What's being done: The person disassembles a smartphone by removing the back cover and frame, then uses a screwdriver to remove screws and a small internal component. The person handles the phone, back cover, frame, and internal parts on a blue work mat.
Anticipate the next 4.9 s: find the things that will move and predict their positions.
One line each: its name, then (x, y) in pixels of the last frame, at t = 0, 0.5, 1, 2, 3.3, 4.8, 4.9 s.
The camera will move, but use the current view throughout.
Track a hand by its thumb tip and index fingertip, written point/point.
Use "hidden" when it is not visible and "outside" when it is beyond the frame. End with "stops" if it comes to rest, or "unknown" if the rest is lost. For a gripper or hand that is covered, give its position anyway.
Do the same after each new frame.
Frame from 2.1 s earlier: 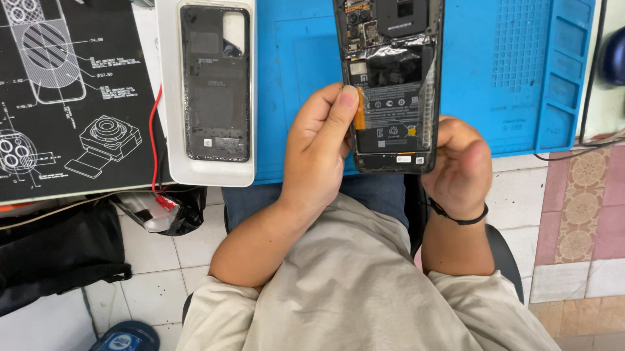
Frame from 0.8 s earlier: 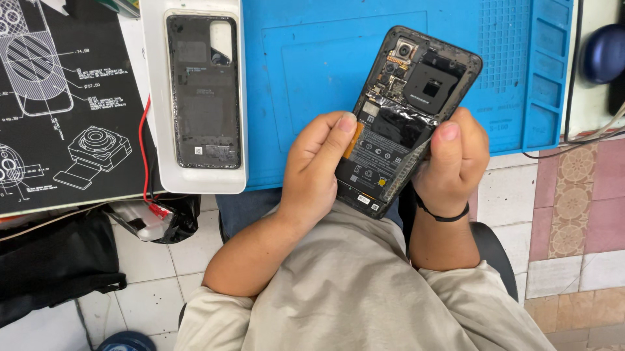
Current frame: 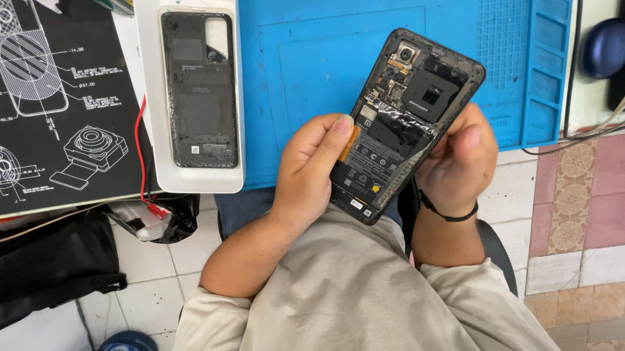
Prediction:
black smartphone with exposed internals: (402, 125) (405, 138) (407, 169) (397, 134) (328, 112) (320, 120) (320, 120)
left hand: (342, 126)/(361, 125) (348, 135)/(365, 139) (363, 156)/(376, 164) (353, 133)/(368, 141) (324, 110)/(332, 95) (315, 114)/(326, 107) (309, 115)/(323, 106)
right hand: (475, 130)/(427, 126) (489, 118)/(444, 124) (515, 139)/(462, 163) (512, 116)/(435, 108) (343, 176)/(386, 161) (321, 153)/(366, 170) (318, 165)/(367, 177)

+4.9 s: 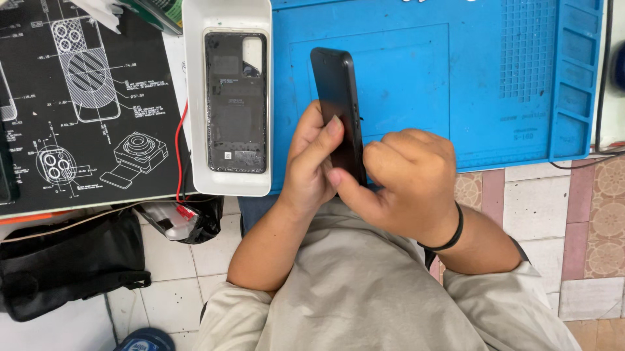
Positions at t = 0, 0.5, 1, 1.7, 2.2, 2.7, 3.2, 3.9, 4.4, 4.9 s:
black smartphone with exposed internals: (341, 125) (335, 121) (333, 114) (342, 116) (318, 132) (323, 135) (327, 134) (330, 133) (343, 132) (366, 117)
left hand: (331, 120)/(344, 113) (321, 111)/(336, 108) (321, 106)/(333, 103) (343, 117)/(340, 110) (284, 104)/(358, 100) (287, 111)/(346, 84) (295, 114)/(355, 93) (298, 114)/(360, 87) (328, 117)/(352, 91) (373, 122)/(360, 84)
right hand: (338, 167)/(385, 179) (344, 177)/(390, 190) (356, 183)/(402, 197) (375, 156)/(379, 128) (328, 197)/(348, 148) (301, 194)/(320, 130) (298, 205)/(323, 133) (311, 205)/(338, 130) (360, 178)/(366, 137) (412, 121)/(408, 116)

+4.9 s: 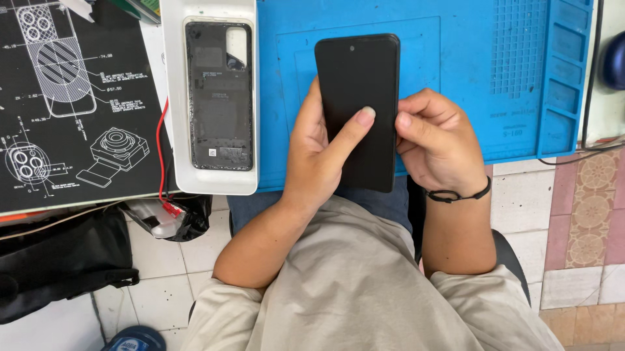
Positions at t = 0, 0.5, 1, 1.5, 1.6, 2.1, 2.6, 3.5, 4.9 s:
black smartphone with exposed internals: (359, 111) (360, 104) (356, 100) (359, 77) (361, 72) (362, 72) (368, 78) (368, 68) (346, 91)
left hand: (367, 117)/(354, 77) (356, 129)/(317, 60) (350, 122)/(306, 58) (338, 117)/(322, 65) (335, 115)/(324, 67) (336, 113)/(326, 66) (347, 133)/(338, 81) (357, 117)/(341, 82) (332, 97)/(335, 60)
right hand: (407, 116)/(402, 111) (403, 107)/(397, 107) (396, 99)/(387, 96) (387, 111)/(391, 80) (387, 112)/(392, 83) (387, 111)/(395, 83) (394, 103)/(397, 72) (397, 99)/(418, 49) (358, 91)/(406, 113)

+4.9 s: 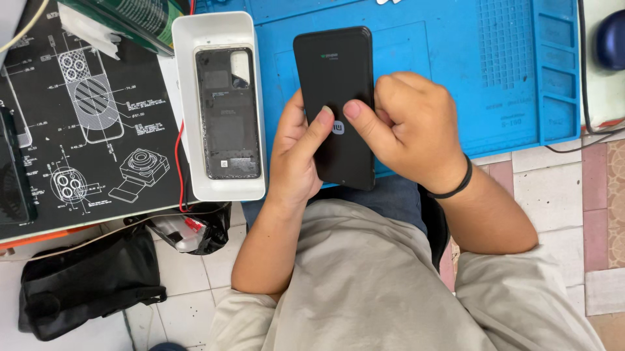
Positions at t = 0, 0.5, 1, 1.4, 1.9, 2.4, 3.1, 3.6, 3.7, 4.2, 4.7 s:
black smartphone with exposed internals: (338, 107) (332, 101) (325, 98) (330, 95) (372, 129) (382, 139) (369, 94) (364, 110) stops
white tray holding the phone back cover: (221, 107) (221, 107) (221, 107) (221, 107) (221, 107) (221, 107) (221, 107) (201, 122) (201, 123) (205, 112) (205, 112)
left hand: (326, 113)/(327, 81) (321, 110)/(321, 76) (313, 104)/(319, 76) (322, 114)/(319, 84) (353, 153)/(349, 123) (367, 153)/(389, 142) (348, 208)/(322, 190) (322, 172)/(252, 130) (330, 173)/(256, 121) (343, 173)/(282, 110) (347, 174)/(292, 111)
right hand: (348, 107)/(395, 123) (346, 134)/(391, 146) (340, 154)/(393, 148) (354, 144)/(391, 141) (384, 137)/(401, 107) (455, 127)/(437, 88) (410, 129)/(413, 54) (403, 149)/(404, 72) (403, 150)/(404, 73) (429, 112)/(439, 78) (437, 112)/(446, 95)

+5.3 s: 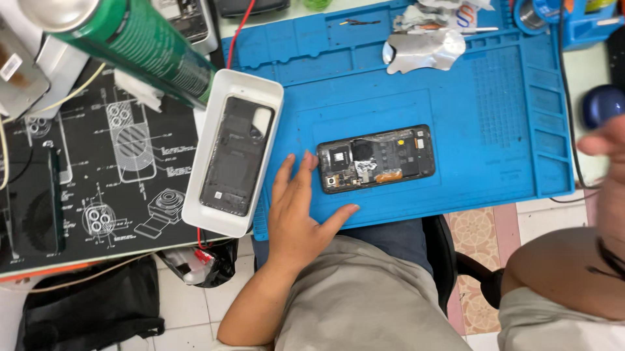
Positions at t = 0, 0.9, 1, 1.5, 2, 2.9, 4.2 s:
silver precision screwdriver: hidden hidden hidden hidden hidden (260, 127) (385, 171)
left hand: (354, 206)/(307, 152) (348, 192)/(300, 140) (350, 200)/(308, 148) (343, 199)/(298, 149) (342, 206)/(299, 154) (351, 206)/(318, 163) (326, 188)/(327, 174)
right hand: (510, 166)/(512, 127) (575, 157)/(566, 132) outside outside (590, 138)/(607, 121) (264, 131)/(253, 119) (398, 180)/(399, 158)

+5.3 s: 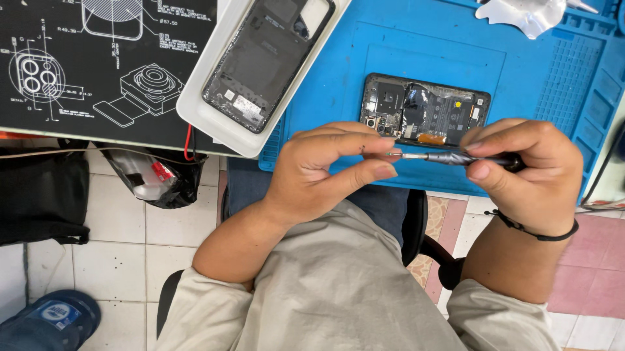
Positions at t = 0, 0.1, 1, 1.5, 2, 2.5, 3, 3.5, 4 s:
silver precision screwdriver: (453, 158) (458, 157) (432, 109) (419, 107) (472, 120) (459, 118) (465, 126) stops
left hand: (384, 171)/(389, 141) (382, 170)/(386, 135) (369, 141)/(347, 51) (370, 143)/(354, 60) (371, 155)/(340, 70) (366, 146)/(334, 70) (374, 142)/(342, 54) (374, 144)/(347, 55) (372, 144)/(346, 58)
right hand: (470, 171)/(486, 148) (475, 171)/(490, 147) (452, 112)/(452, 103) (435, 121)/(432, 105) (486, 116)/(494, 104) (479, 114)/(488, 105) (492, 125)/(504, 121) (485, 127)/(498, 123) (489, 125)/(497, 121)

